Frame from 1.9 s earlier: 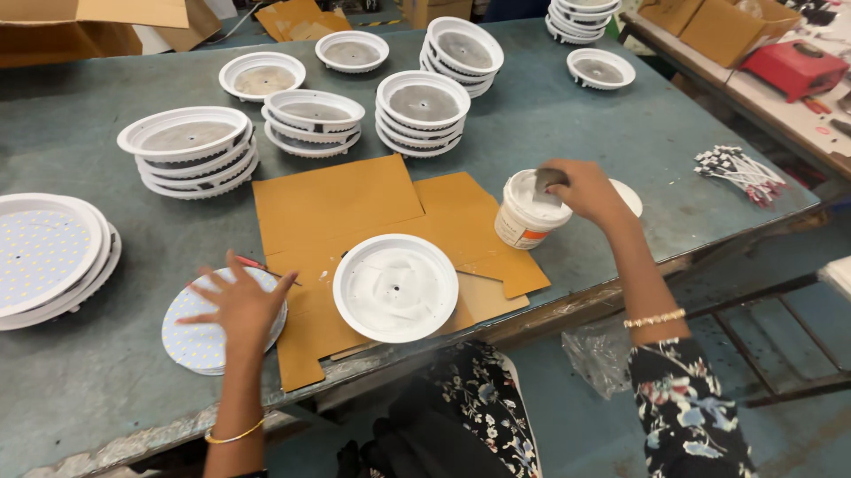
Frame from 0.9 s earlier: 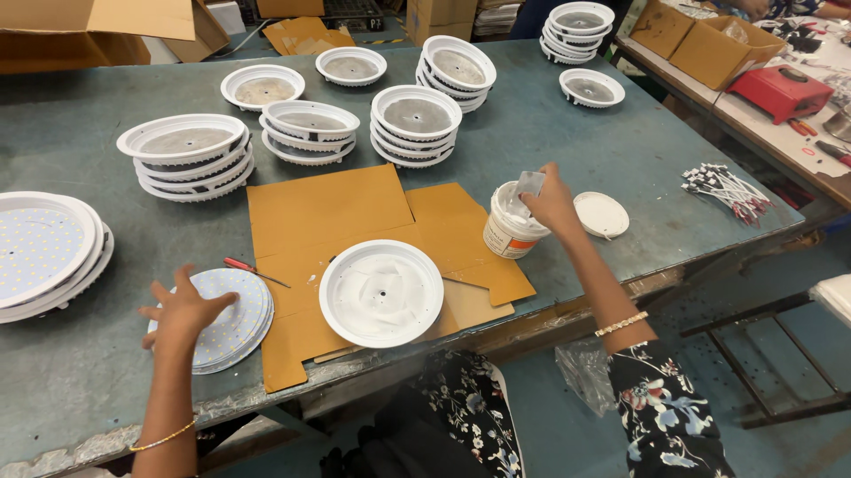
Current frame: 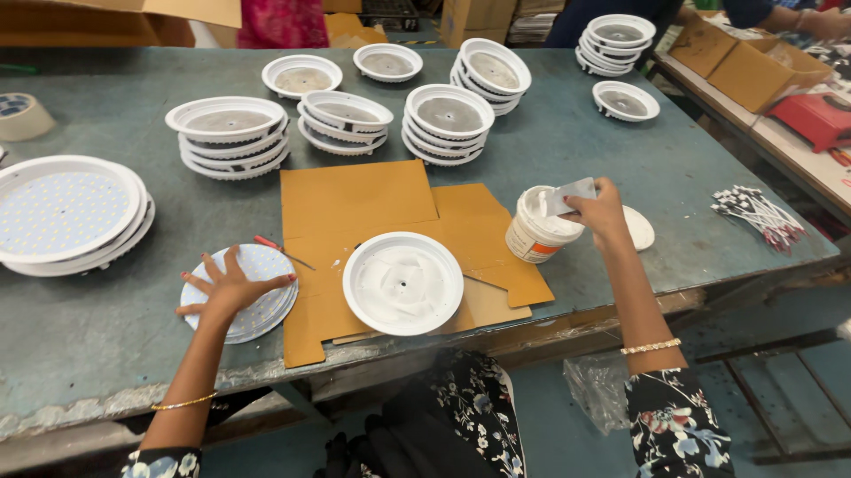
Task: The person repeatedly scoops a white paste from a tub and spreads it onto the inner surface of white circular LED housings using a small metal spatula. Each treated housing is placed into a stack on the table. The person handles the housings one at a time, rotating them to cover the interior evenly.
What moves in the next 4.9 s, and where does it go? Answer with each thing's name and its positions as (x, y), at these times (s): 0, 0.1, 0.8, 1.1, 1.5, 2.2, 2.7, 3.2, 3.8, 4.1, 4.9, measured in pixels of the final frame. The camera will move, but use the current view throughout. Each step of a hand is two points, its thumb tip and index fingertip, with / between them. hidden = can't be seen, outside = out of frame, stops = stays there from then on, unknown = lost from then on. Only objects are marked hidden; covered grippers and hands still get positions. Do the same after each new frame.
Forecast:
small metal spatula: (572, 198) (570, 199) (573, 198) (508, 201) (393, 248) (412, 255) (385, 276) (404, 255) (382, 290) (391, 256) (405, 290)
round LED board with metal back: (238, 289) (238, 289) (236, 286) (255, 244) (355, 279) (363, 285) (374, 289) (378, 289) (370, 275) (368, 276) (371, 267)
left hand: (294, 282)/(233, 249) (293, 282)/(232, 249) (276, 261)/(216, 234) (213, 224)/(263, 214) (286, 274)/(345, 251) (322, 287)/(367, 273) (348, 281)/(387, 280) (353, 279)/(388, 276) (329, 253)/(380, 247) (323, 251)/(373, 244) (347, 266)/(368, 242)
right hand: (568, 198)/(580, 187) (567, 199)/(579, 189) (572, 197)/(579, 186) (517, 203)/(513, 191) (401, 264)/(392, 240) (406, 263)/(405, 254) (382, 279)/(377, 262) (393, 258)/(404, 257) (408, 291)/(391, 271) (411, 267)/(392, 248) (398, 293)/(399, 286)

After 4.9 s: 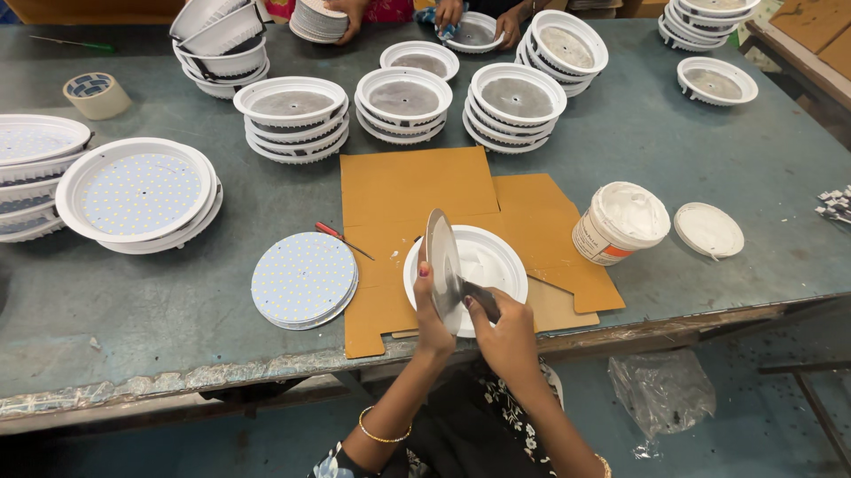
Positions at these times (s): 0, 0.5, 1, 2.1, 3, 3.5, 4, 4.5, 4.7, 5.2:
small metal spatula: (476, 296) (495, 283) (480, 298) (459, 266) (470, 318) (449, 342) (490, 291) (462, 299) (449, 274) (549, 263)
round LED board with metal back: (443, 271) (442, 265) (445, 265) (450, 280) (445, 289) (445, 291) (447, 291) (436, 284) (436, 287) (432, 249)
left hand: (419, 268)/(436, 240) (421, 270)/(432, 234) (424, 270)/(438, 246) (408, 259)/(445, 247) (407, 284)/(443, 266) (396, 267)/(443, 256) (393, 270)/(439, 253) (391, 278)/(431, 258) (388, 280)/(426, 255) (437, 276)/(440, 226)
right hand: (469, 300)/(469, 291) (488, 288)/(490, 284) (471, 301)/(475, 294) (478, 284)/(460, 261) (471, 316)/(465, 300) (466, 345)/(439, 321) (497, 297)/(483, 277) (467, 304)/(455, 287) (454, 280)/(443, 250) (548, 269)/(543, 262)

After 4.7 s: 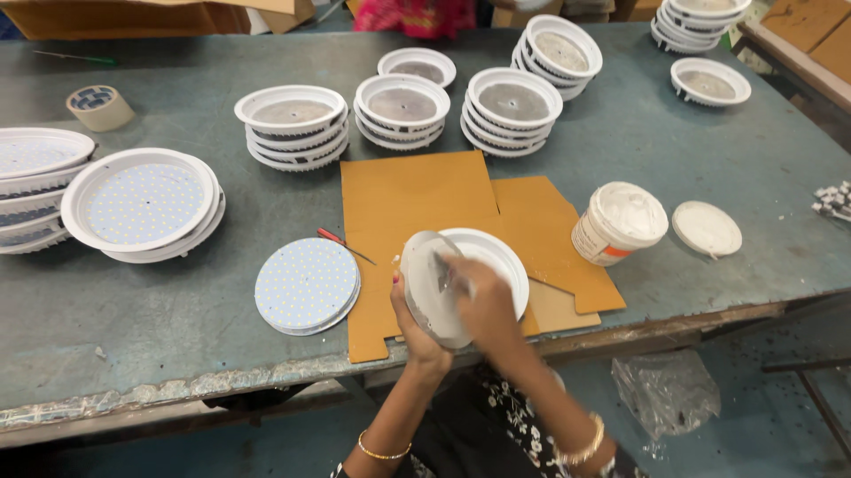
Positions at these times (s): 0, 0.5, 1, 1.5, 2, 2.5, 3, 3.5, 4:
white round LED housing: (479, 279) (479, 279) (479, 279) (472, 281) (170, 332) outside outside hidden hidden
small metal spatula: (451, 276) (549, 263) (564, 263) stops
round LED board with metal back: (437, 289) (433, 252) (471, 282) (464, 284) (173, 331) outside outside hidden hidden
left hand: (390, 283)/(427, 258) (439, 277)/(440, 229) (483, 292)/(465, 253) (421, 300)/(422, 293) (139, 382)/(149, 374) outside (240, 306)/(235, 315) (220, 322)/(236, 341) (252, 337)/(261, 347)
right hand: (456, 281)/(444, 252) (548, 270)/(543, 263) (567, 266)/(563, 264) (566, 264)/(560, 262) (560, 266)/(562, 262) (557, 267)/(558, 262) stops

